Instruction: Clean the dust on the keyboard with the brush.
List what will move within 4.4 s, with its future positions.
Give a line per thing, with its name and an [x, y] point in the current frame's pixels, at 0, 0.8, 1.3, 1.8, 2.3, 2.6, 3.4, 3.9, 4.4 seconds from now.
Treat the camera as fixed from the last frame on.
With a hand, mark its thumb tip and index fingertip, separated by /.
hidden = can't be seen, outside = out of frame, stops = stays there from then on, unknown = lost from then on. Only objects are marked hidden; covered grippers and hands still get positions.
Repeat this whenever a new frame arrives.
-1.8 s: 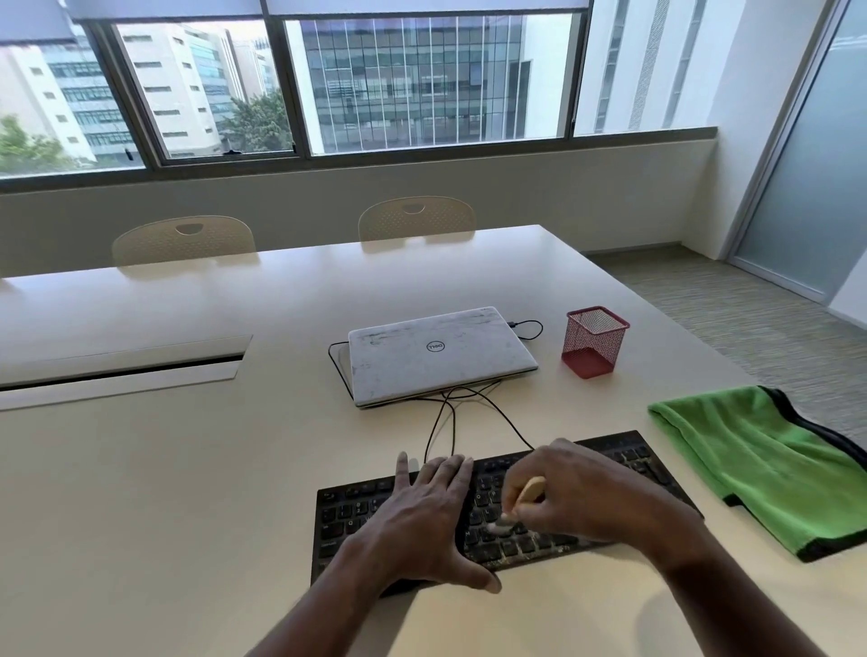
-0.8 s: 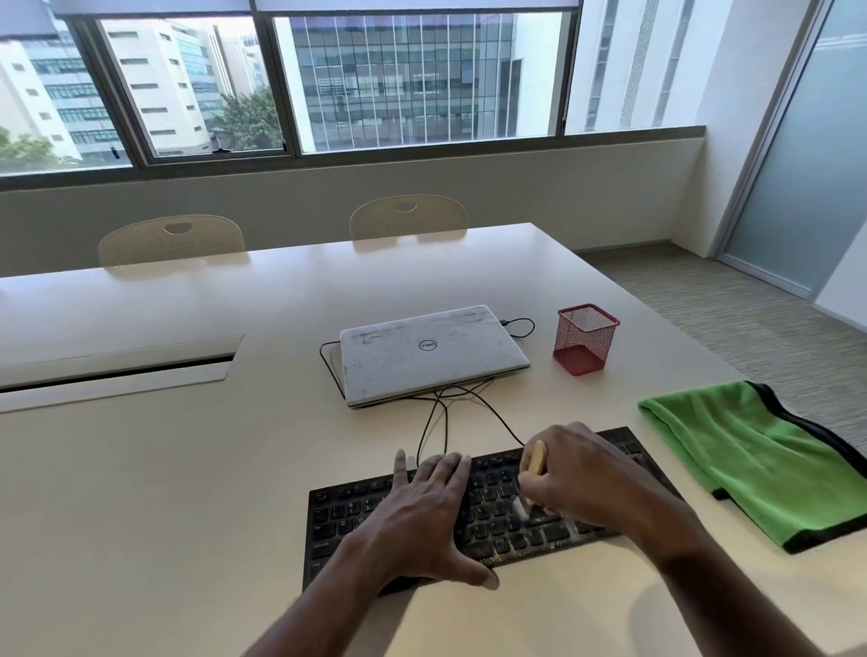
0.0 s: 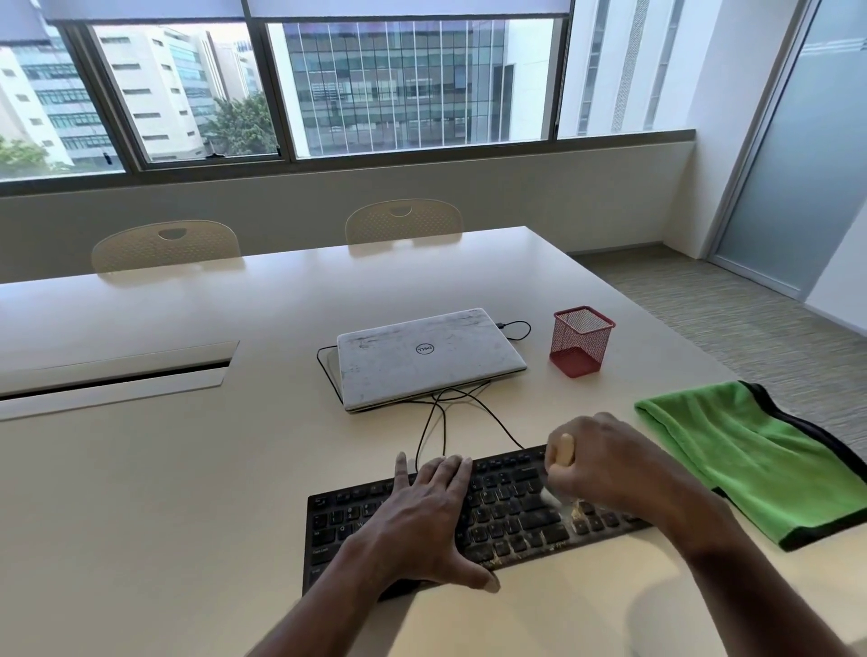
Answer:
small wooden-handled brush: [559, 471] [528, 481] [540, 484] [578, 472] [584, 479] [585, 483] [590, 463] [465, 492] [343, 530]
left hand: [498, 580]/[468, 448] [510, 577]/[480, 447] [509, 577]/[478, 446] [526, 573]/[496, 444] [544, 568]/[510, 440] [546, 565]/[512, 440] [543, 567]/[512, 439] [428, 596]/[396, 459] [341, 628]/[309, 482]
right hand: [554, 473]/[561, 487] [516, 479]/[524, 493] [531, 486]/[540, 501] [568, 472]/[571, 487] [578, 483]/[586, 497] [575, 485]/[581, 502] [582, 467]/[587, 484] [459, 501]/[455, 502] [338, 535]/[331, 547]

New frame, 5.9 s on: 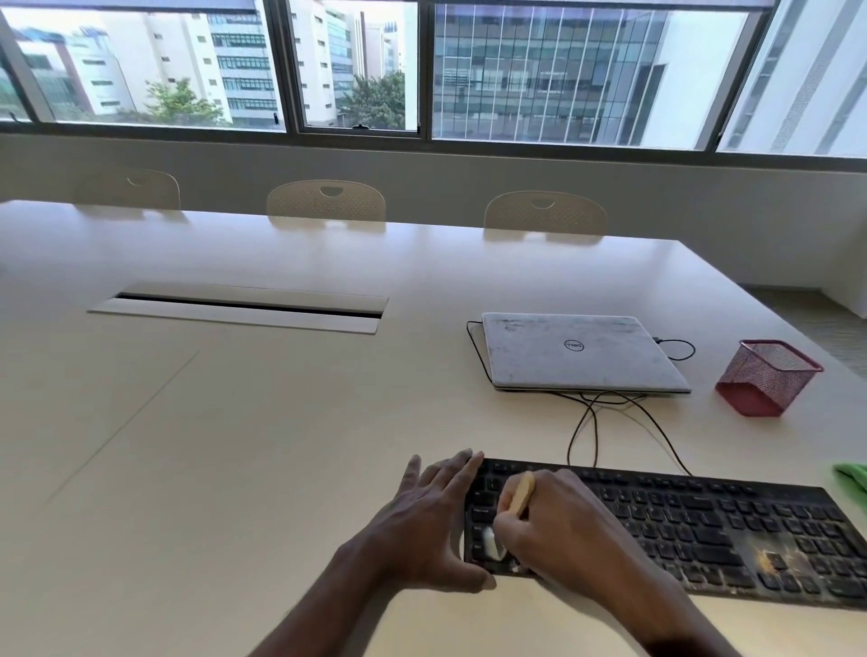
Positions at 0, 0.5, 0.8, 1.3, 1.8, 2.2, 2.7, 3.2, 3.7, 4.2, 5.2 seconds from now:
small wooden-handled brush: [511, 515] [506, 500] [506, 501] [501, 514] [490, 517] [537, 523] [544, 513] [548, 523] [571, 534] [579, 509] [561, 523]
left hand: [496, 574]/[479, 441] [496, 574]/[478, 441] [495, 575]/[479, 440] [494, 578]/[479, 440] [498, 587]/[479, 440] [504, 595]/[478, 439] [516, 594]/[489, 439] [529, 593]/[500, 439] [538, 593]/[508, 440] stops
right hand: [500, 512]/[505, 534] [495, 494]/[496, 514] [495, 498]/[501, 520] [488, 515]/[495, 533] [481, 520]/[484, 539] [523, 535]/[529, 547] [532, 515]/[532, 534] [540, 526]/[538, 543] [565, 541]/[567, 558] [565, 507]/[564, 530] [554, 523]/[556, 546]

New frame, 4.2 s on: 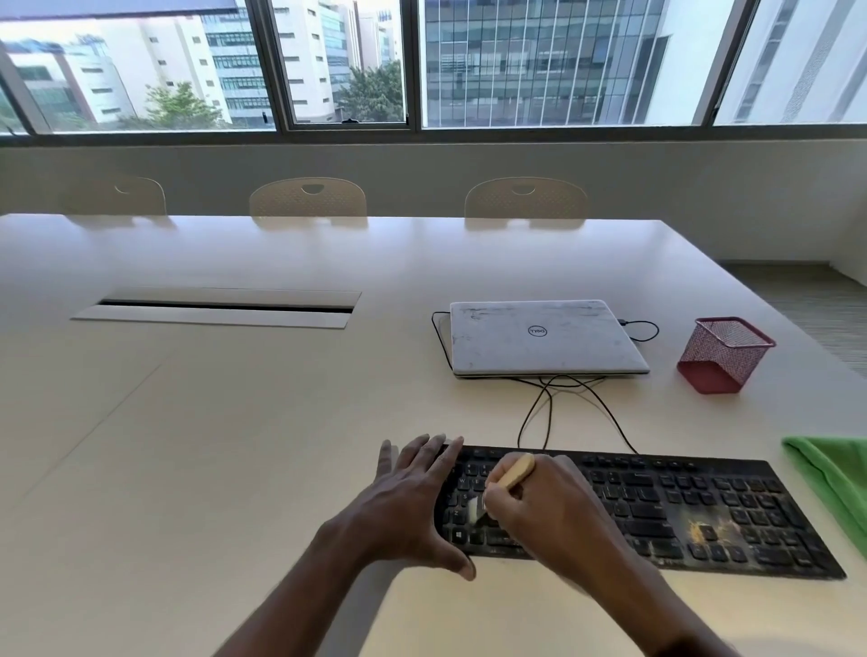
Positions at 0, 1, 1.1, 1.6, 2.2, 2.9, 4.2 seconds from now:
small wooden-handled brush: [500, 488] [481, 501] [482, 514] [505, 487] [511, 498] [538, 522] [603, 518]
left hand: [478, 570]/[457, 427] [473, 574]/[457, 429] [472, 578]/[457, 429] [484, 573]/[470, 427] [491, 569]/[483, 427] [509, 571]/[504, 428] [540, 577]/[540, 434]
right hand: [486, 486]/[485, 508] [474, 502]/[475, 523] [476, 516]/[480, 539] [494, 488]/[499, 512] [497, 497]/[502, 521] [524, 519]/[530, 541] [590, 519]/[596, 539]

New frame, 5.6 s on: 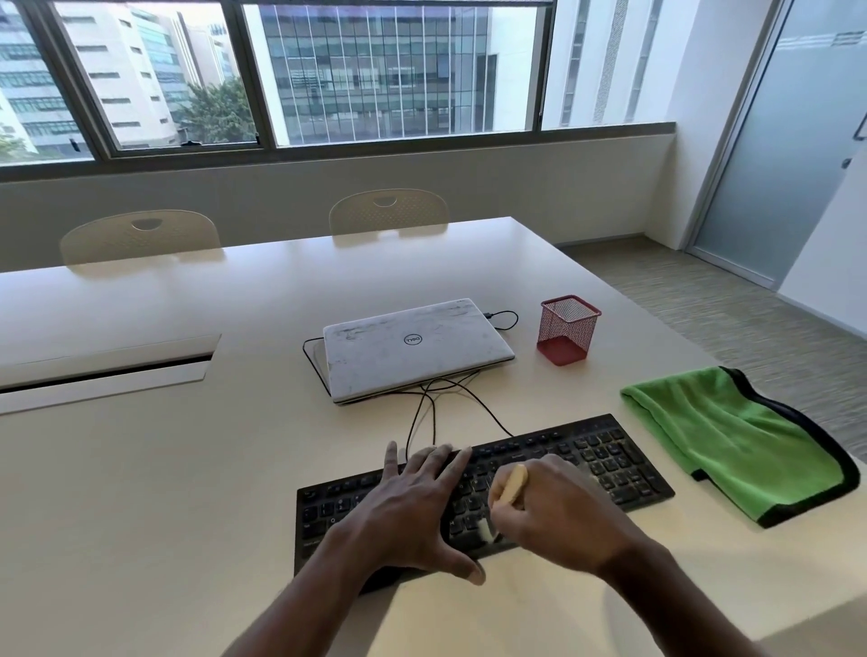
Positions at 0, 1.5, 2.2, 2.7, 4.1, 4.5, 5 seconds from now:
small wooden-handled brush: [504, 501] [552, 504] [561, 481] [562, 487] [583, 469] [589, 482] [593, 476]
left hand: [484, 574]/[467, 438] [509, 562]/[489, 434] [518, 562]/[499, 432] [520, 560]/[501, 431] [525, 559]/[505, 426] [546, 550]/[521, 424] [565, 544]/[536, 419]
right hand: [491, 504]/[497, 522] [542, 509]/[545, 522] [554, 484]/[555, 502] [551, 492]/[553, 509] [571, 471]/[575, 491] [577, 489]/[589, 507] [585, 482]/[585, 492]

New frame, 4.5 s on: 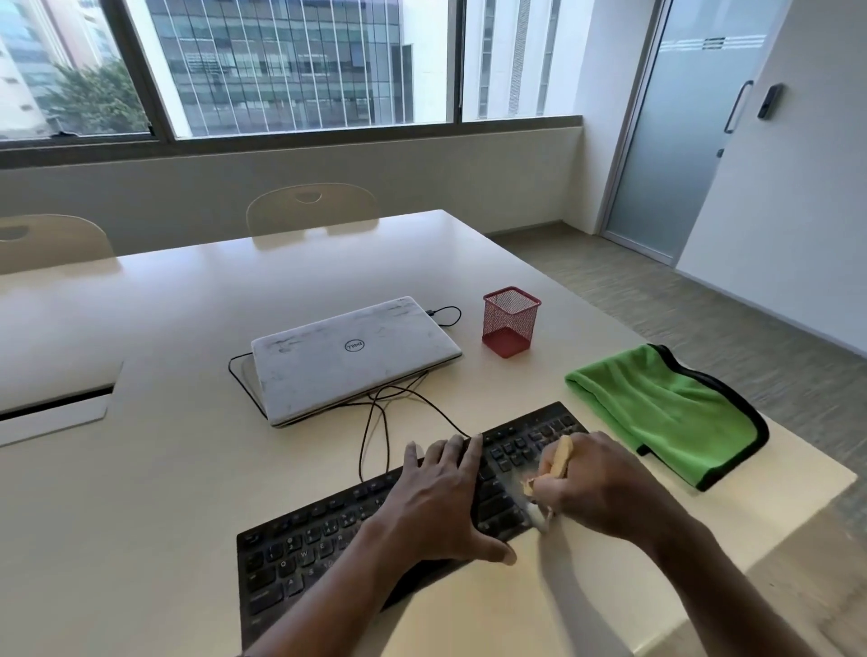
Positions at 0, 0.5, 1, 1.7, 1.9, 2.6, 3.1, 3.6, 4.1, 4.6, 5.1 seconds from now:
small wooden-handled brush: [551, 478] [555, 471] [553, 439] [557, 454] [559, 452] [563, 457] [561, 456] [574, 460] [565, 439] [555, 446] [567, 449]
left hand: [515, 552]/[477, 425] [532, 542]/[491, 418] [539, 537]/[495, 414] stops
right hand: [542, 488]/[554, 503] [548, 479]/[549, 489] [544, 446]/[545, 458] [551, 463]/[555, 472] [554, 459]/[557, 472] [559, 463]/[563, 479] [552, 468]/[549, 474] [571, 468]/[562, 481] [556, 452]/[549, 460] [549, 455]/[549, 464] [559, 448]/[576, 465]

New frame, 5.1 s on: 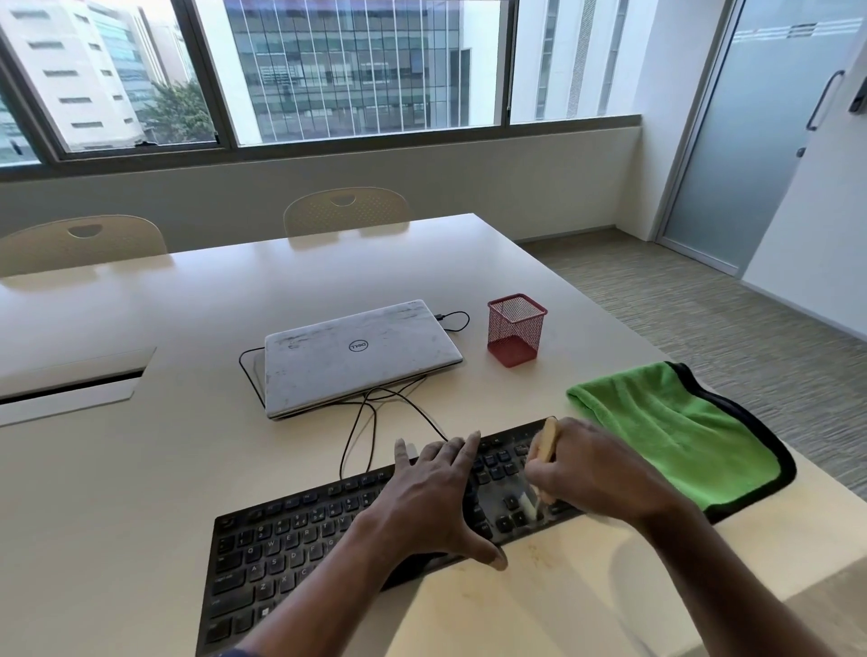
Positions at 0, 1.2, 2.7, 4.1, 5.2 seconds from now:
small wooden-handled brush: [539, 467] [550, 479] [566, 476] [570, 468] [584, 469]
left hand: [505, 559]/[474, 423] [505, 560]/[480, 424] [525, 552]/[500, 419] stops
right hand: [530, 465]/[547, 485] [539, 477]/[552, 500] [556, 485]/[559, 498] [557, 470]/[570, 486] [580, 472]/[579, 487]

